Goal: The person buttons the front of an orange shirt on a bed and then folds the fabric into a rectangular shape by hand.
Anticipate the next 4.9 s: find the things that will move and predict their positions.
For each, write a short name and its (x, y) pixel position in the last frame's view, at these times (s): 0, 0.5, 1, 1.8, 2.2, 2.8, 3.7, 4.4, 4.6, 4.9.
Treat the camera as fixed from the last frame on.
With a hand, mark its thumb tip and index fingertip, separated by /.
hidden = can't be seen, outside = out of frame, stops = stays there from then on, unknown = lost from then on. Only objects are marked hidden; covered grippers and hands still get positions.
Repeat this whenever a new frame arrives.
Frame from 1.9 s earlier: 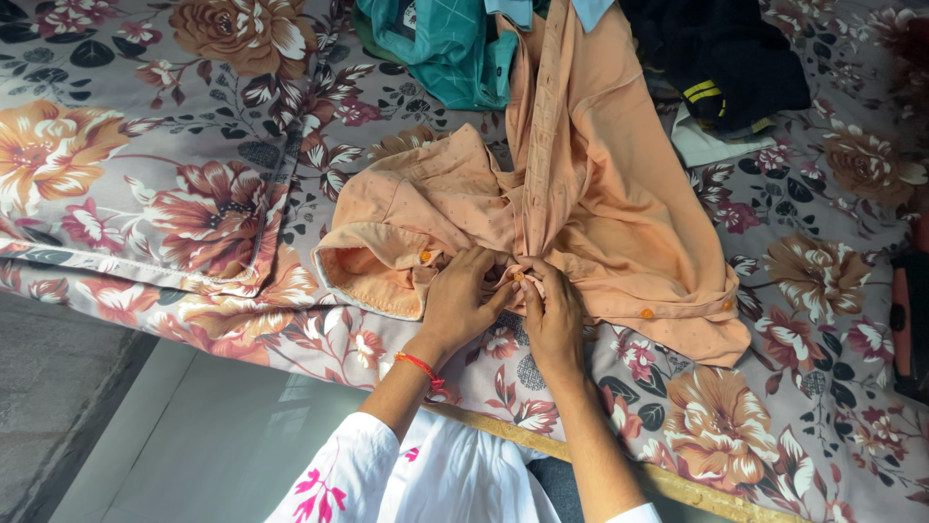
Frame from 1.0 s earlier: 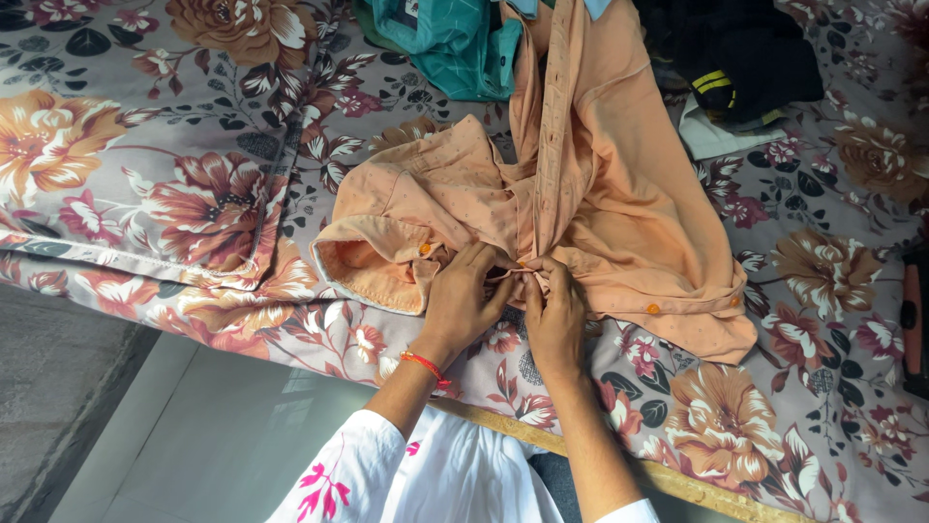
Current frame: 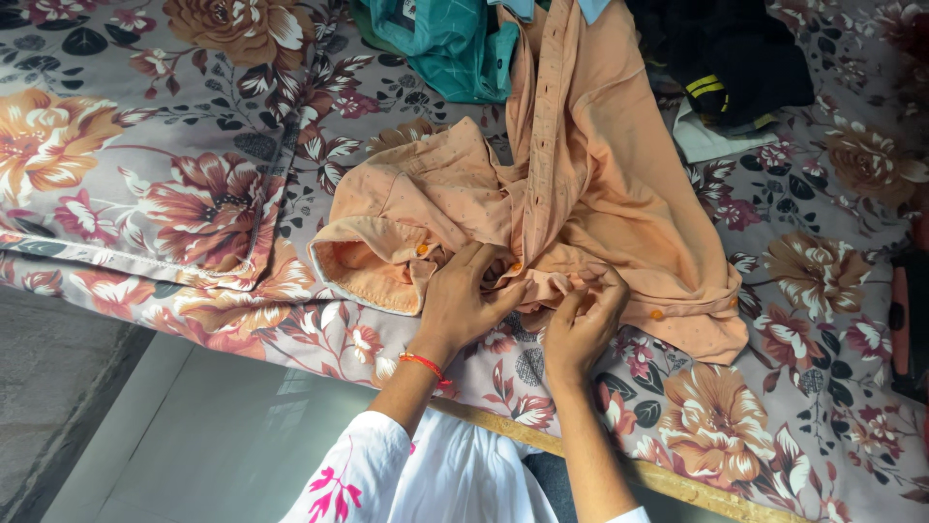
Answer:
left hand: (519, 285)/(505, 258) (509, 287)/(508, 259) (513, 287)/(512, 259) (542, 204)/(518, 195) (562, 203)/(549, 189) (576, 278)/(571, 268) (571, 285)/(566, 274) (568, 302)/(567, 280) (575, 308)/(563, 280) (577, 298)/(568, 277)
right hand: (582, 286)/(592, 269) (566, 312)/(593, 298) (570, 307)/(582, 292) (575, 307)/(583, 294) (574, 318)/(583, 293) (585, 303)/(594, 291) (576, 320)/(585, 299) (583, 303)/(590, 291) stops

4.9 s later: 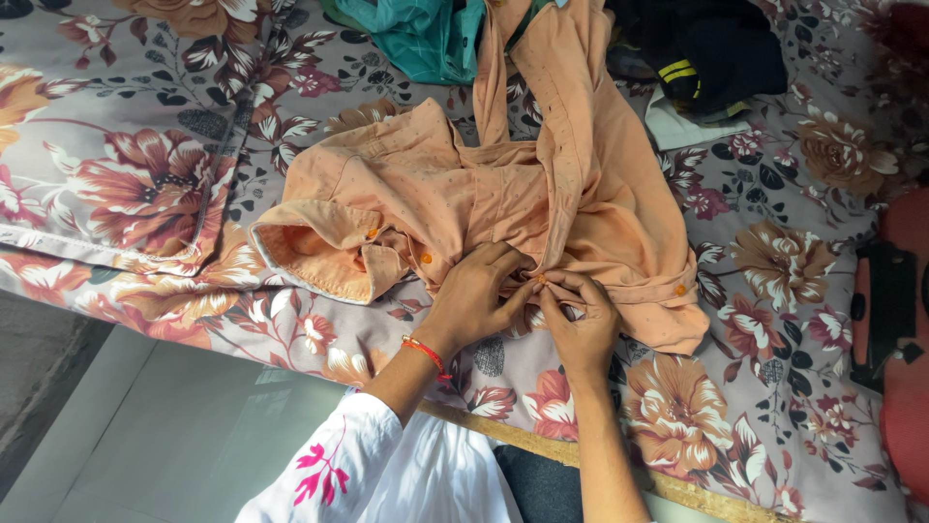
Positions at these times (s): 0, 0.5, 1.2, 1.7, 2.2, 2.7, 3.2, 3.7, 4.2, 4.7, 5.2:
left hand: (533, 289)/(525, 267) (527, 284)/(526, 260) (529, 290)/(527, 270) (530, 291)/(520, 272) (526, 289)/(525, 255) (528, 283)/(525, 257) (525, 282)/(521, 258) (541, 289)/(528, 247) (594, 252)/(607, 234) (566, 245)/(559, 230) (568, 258)/(562, 253)
right hand: (548, 291)/(553, 275) (550, 285)/(573, 251) (551, 283)/(556, 269) (547, 284)/(554, 274) (605, 287)/(613, 272) (591, 297)/(591, 270) (594, 291)/(609, 287) (587, 270)/(597, 266) (589, 271)/(600, 260) (578, 273)/(593, 265) (581, 271)/(590, 259)

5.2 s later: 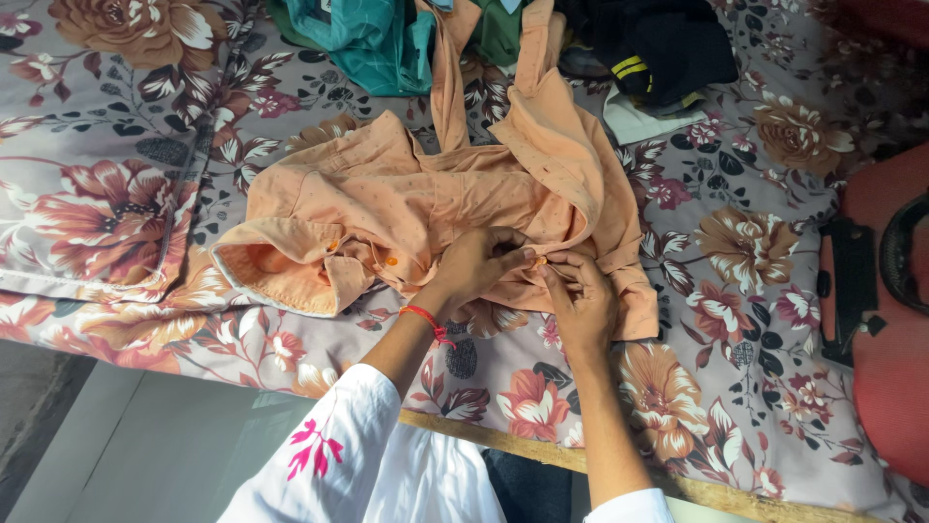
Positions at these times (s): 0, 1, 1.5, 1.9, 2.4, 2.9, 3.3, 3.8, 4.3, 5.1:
left hand: (531, 256)/(526, 251) (531, 267)/(528, 254) (532, 274)/(527, 251) (530, 270)/(529, 253) (529, 268)/(527, 251) (527, 272)/(523, 261) (527, 276)/(523, 263) (518, 258)/(514, 238) (518, 268)/(528, 244) (583, 232)/(574, 215)
right hand: (545, 268)/(553, 255) (547, 270)/(551, 258) (548, 270)/(550, 259) (542, 268)/(576, 235) (545, 267)/(553, 257) (544, 267)/(555, 262) (546, 265)/(558, 259) (598, 264)/(608, 253) (582, 266)/(592, 257) (567, 270)/(589, 260)

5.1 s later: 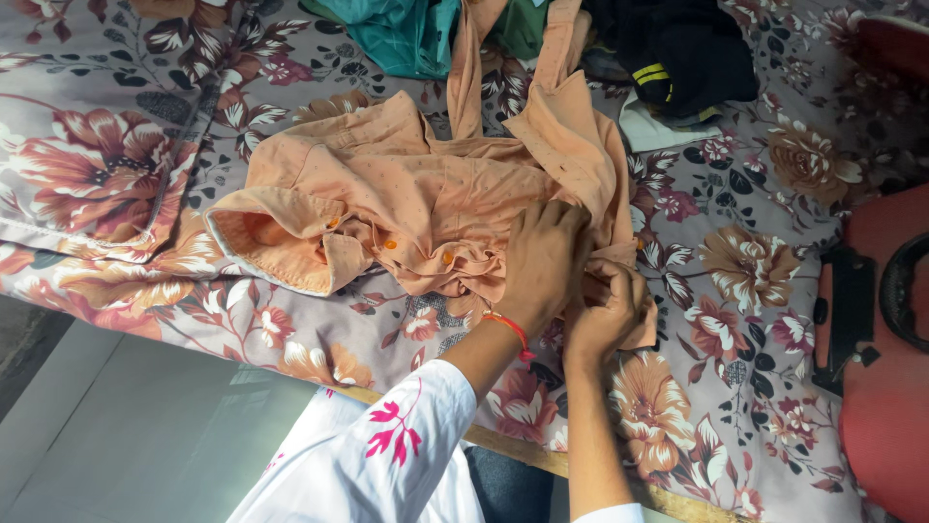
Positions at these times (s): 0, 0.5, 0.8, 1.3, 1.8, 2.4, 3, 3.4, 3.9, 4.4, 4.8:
left hand: (589, 237)/(581, 220) (546, 269)/(542, 250) (543, 259)/(542, 243) (548, 264)/(551, 250) (552, 267)/(550, 246) (551, 272)/(549, 251) (547, 271)/(552, 255) (548, 272)/(547, 242) (551, 250)/(542, 227) (543, 271)/(561, 245) (561, 270)/(554, 250)
right hand: (569, 274)/(591, 267) (560, 271)/(570, 264) (554, 271)/(560, 255) (561, 273)/(579, 256) (563, 270)/(571, 260) (560, 270)/(568, 249) (562, 269)/(575, 260) (611, 278)/(629, 266) (607, 265)/(619, 253) (574, 265)/(583, 256) (577, 262)/(582, 254)

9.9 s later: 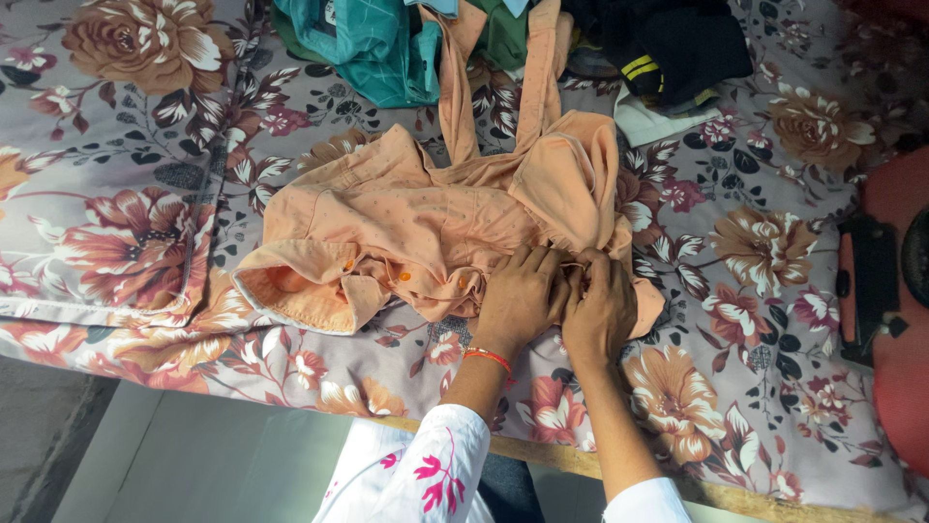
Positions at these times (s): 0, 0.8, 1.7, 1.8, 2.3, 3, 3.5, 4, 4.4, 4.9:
orange button-up shirt: (462, 222) (464, 225) (506, 248) (500, 252) (489, 303) (487, 310) (454, 283) (481, 295) (502, 302) (517, 263)
left hand: (566, 283)/(557, 256) (569, 287)/(562, 260) (477, 271)/(464, 241) (482, 319)/(476, 283) (445, 413)/(436, 392) (412, 250)/(390, 244) (342, 131)/(316, 73) (474, 234)/(475, 201) (498, 232)/(511, 189) (492, 131)/(494, 122)
right hand: (575, 270)/(584, 257) (584, 270)/(592, 267) (685, 236)/(695, 222) (686, 249)/(716, 192) (592, 389)/(590, 356) (479, 189)/(486, 181) (465, 66)/(457, 37) (675, 264)/(677, 245) (696, 276)/(713, 259) (748, 178)/(768, 171)

